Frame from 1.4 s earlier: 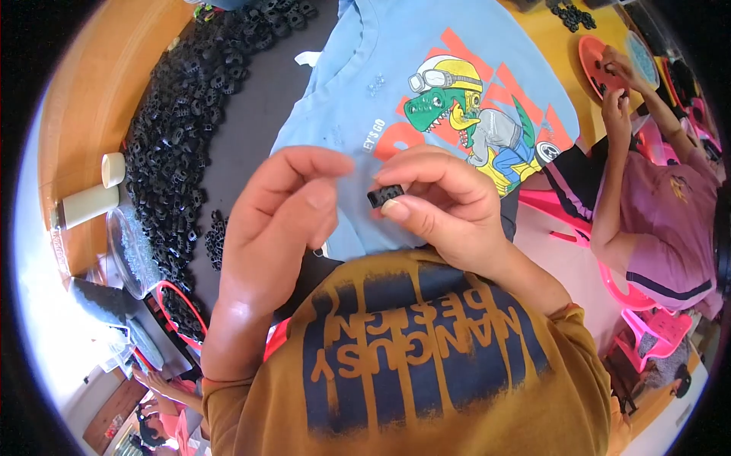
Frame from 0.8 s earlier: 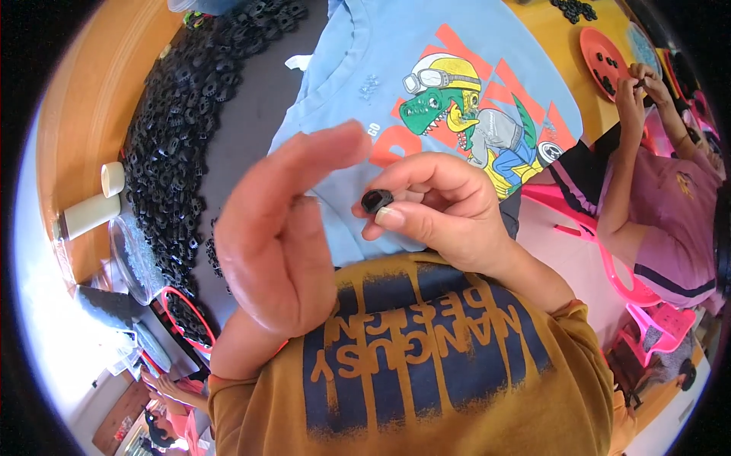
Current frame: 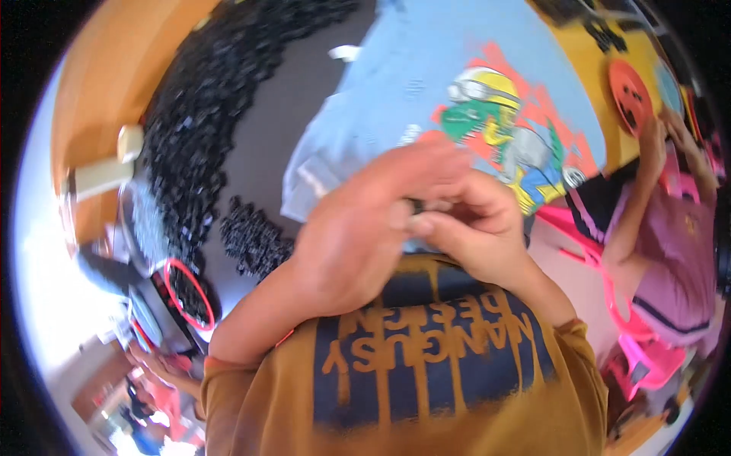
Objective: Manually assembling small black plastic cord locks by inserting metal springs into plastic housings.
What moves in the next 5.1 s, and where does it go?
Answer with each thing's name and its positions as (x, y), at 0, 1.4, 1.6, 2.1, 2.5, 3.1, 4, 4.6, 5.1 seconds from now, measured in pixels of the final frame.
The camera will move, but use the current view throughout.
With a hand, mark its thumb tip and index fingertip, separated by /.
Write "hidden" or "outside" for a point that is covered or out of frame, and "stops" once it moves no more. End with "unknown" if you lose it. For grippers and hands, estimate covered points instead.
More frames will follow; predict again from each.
black plastic cord lock housing: (416, 206) (431, 209) (432, 207) (424, 213) (416, 216) (405, 217) (415, 200) stops
black plastic cord lock plunger: hidden hidden hidden (307, 224) (390, 214) (387, 214) (401, 196) (408, 190) (397, 183)
small metal spring: hidden (432, 208) (432, 207) (422, 213) (411, 216) hidden hidden hidden hidden
left hand: (418, 208)/(443, 145) (248, 216)/(243, 201) (248, 214)/(243, 204) (291, 232)/(304, 210) (374, 229)/(389, 192) (370, 223)/(389, 191) (390, 221)/(403, 182) (392, 216)/(411, 175) (399, 213)/(405, 175)
right hand: (416, 230)/(409, 199) (433, 227)/(428, 200) (434, 225)/(428, 198) (423, 232)/(418, 207) (419, 235)/(413, 212) (405, 232)/(407, 218) (415, 215)/(413, 200) (425, 212)/(417, 201) (428, 198)/(412, 198)

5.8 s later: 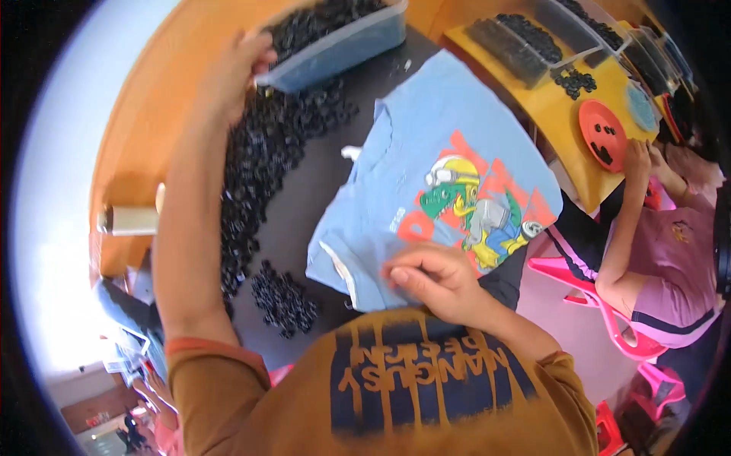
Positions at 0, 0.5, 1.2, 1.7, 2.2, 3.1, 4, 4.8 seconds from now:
black plastic cord lock housing: hidden hidden hidden hidden hidden (309, 200) (392, 269) (388, 278)
left hand: (269, 40)/(260, 37) (261, 221)/(264, 212) (281, 185)/(278, 176) (272, 183)/(271, 173) (269, 185)/(269, 171) (301, 211)/(307, 195) (376, 280)/(374, 265) (390, 193)/(393, 184)
right hand: (400, 275)/(393, 273) (403, 277)/(397, 271) (401, 279)/(397, 272) (395, 284)/(390, 278) (395, 283)/(389, 277) (401, 279)/(393, 274) (400, 281)/(396, 259) (391, 291)/(387, 272)

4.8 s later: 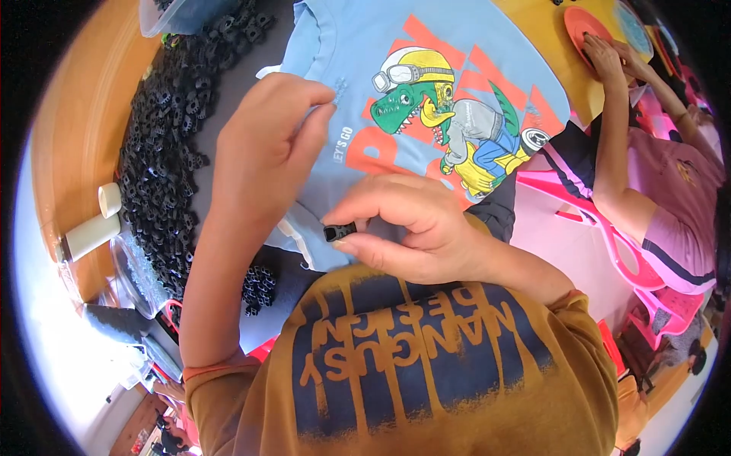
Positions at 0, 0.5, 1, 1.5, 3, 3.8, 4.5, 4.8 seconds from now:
black plastic cord lock housing: (339, 231) (340, 233) (339, 233) (340, 231) hidden (332, 281) (348, 231) (350, 230)
small metal spring: hidden hidden hidden (335, 77) hidden (320, 283) (347, 231) (350, 229)
left hand: (322, 113)/(323, 101) (330, 98)/(323, 86) (328, 95)/(323, 83) (331, 87)/(328, 75) (335, 244)/(343, 222) (302, 295)/(309, 273) (268, 265)/(262, 240) (224, 255)/(216, 238)
right hand: (348, 248)/(335, 224) (349, 249)/(339, 228) (350, 251)/(333, 227) (351, 250)/(334, 226) (368, 239)/(356, 216) (340, 295)/(317, 272) (357, 253)/(339, 227) (355, 248)/(337, 223)

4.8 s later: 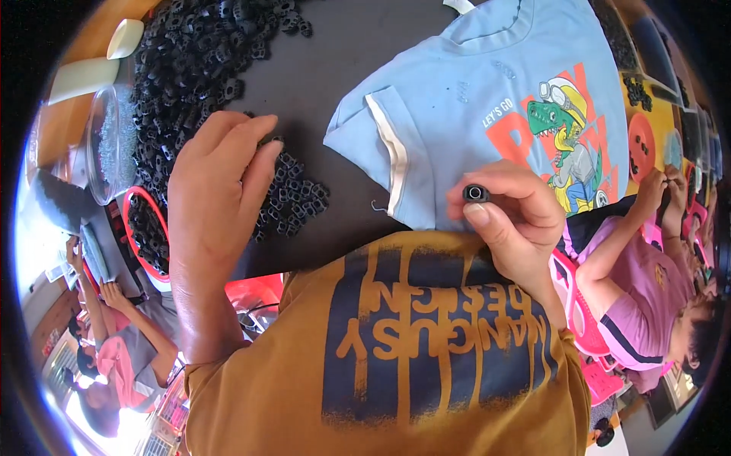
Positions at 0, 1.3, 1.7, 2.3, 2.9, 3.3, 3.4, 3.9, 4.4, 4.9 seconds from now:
black plastic cord lock plunger: (272, 140) (461, 195) (462, 193) (451, 188) (460, 190) (464, 182) (467, 181) (472, 178) hidden hidden
left hand: (269, 148)/(270, 123) (453, 197)/(446, 183) (456, 196)/(452, 180) (438, 197)/(436, 184) (434, 192)/(466, 178) (443, 207)/(476, 169) (446, 205)/(480, 169) (462, 191)/(498, 155) (451, 196)/(480, 152) unknown
right hand: (464, 213)/(468, 181) (460, 217)/(468, 192) (459, 217)/(464, 198) (458, 217)/(463, 198) (461, 214)/(463, 199) (471, 203)/(472, 189) (476, 199)/(475, 188) (489, 195)/(475, 182) (490, 193)/(470, 177) (479, 201)/(458, 180)

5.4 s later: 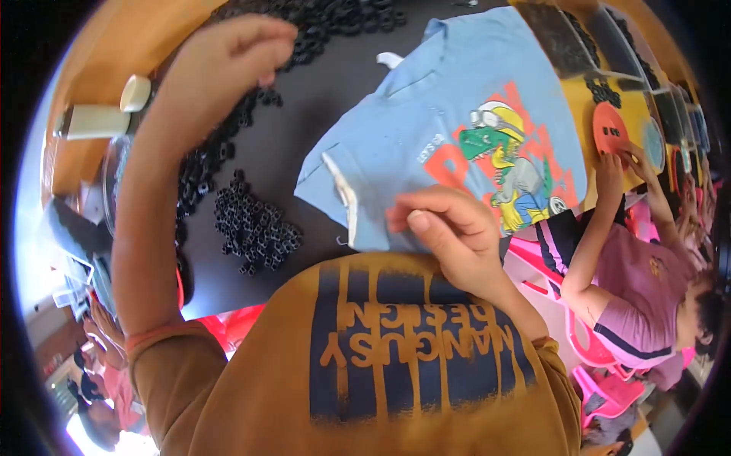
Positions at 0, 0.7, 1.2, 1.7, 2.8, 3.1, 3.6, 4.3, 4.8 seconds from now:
black plastic cord lock housing: hidden hidden hidden hidden (336, 155) (399, 197) (402, 207) (407, 207) (415, 201)
left hand: (281, 51)/(288, 40) (273, 109)/(271, 98) (170, 147)/(201, 126) (247, 121)/(246, 104) (324, 155)/(344, 146) (382, 202)/(404, 173) (380, 210)/(400, 190) (381, 209)/(393, 193) (369, 184)/(374, 176)
right hand: (414, 221)/(398, 206) (405, 219)/(391, 207) (406, 218)/(392, 205) (408, 222)/(392, 208) (397, 224)/(391, 213) (404, 220)/(404, 206) (405, 226)/(408, 203) (405, 223)/(414, 210) (399, 220)/(409, 197)

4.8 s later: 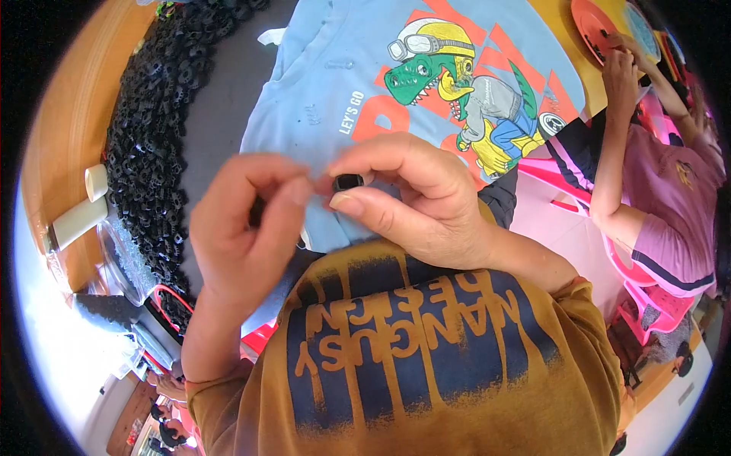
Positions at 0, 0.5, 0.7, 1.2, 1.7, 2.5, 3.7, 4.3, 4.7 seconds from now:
black plastic cord lock housing: (348, 181) (346, 190) (342, 190) (343, 199) (345, 201) (345, 207) (349, 201) (360, 194) (361, 188)
small metal spring: (312, 115) (312, 115) (310, 124) (311, 200) (337, 201) (336, 208) (341, 204) (348, 198) (353, 191)
left hand: (294, 181)/(294, 170) (305, 134)/(308, 104) (300, 136)/(295, 117) (299, 210)/(296, 201) (286, 226)/(317, 190) unknown
right hand: (336, 211)/(338, 180) (332, 217)/(336, 183) (331, 217)/(335, 182) (332, 223)/(338, 191) (330, 223)/(339, 194) (345, 232)/(335, 206) (349, 228)/(338, 200) (357, 220)/(344, 187) (358, 211)/(350, 182)

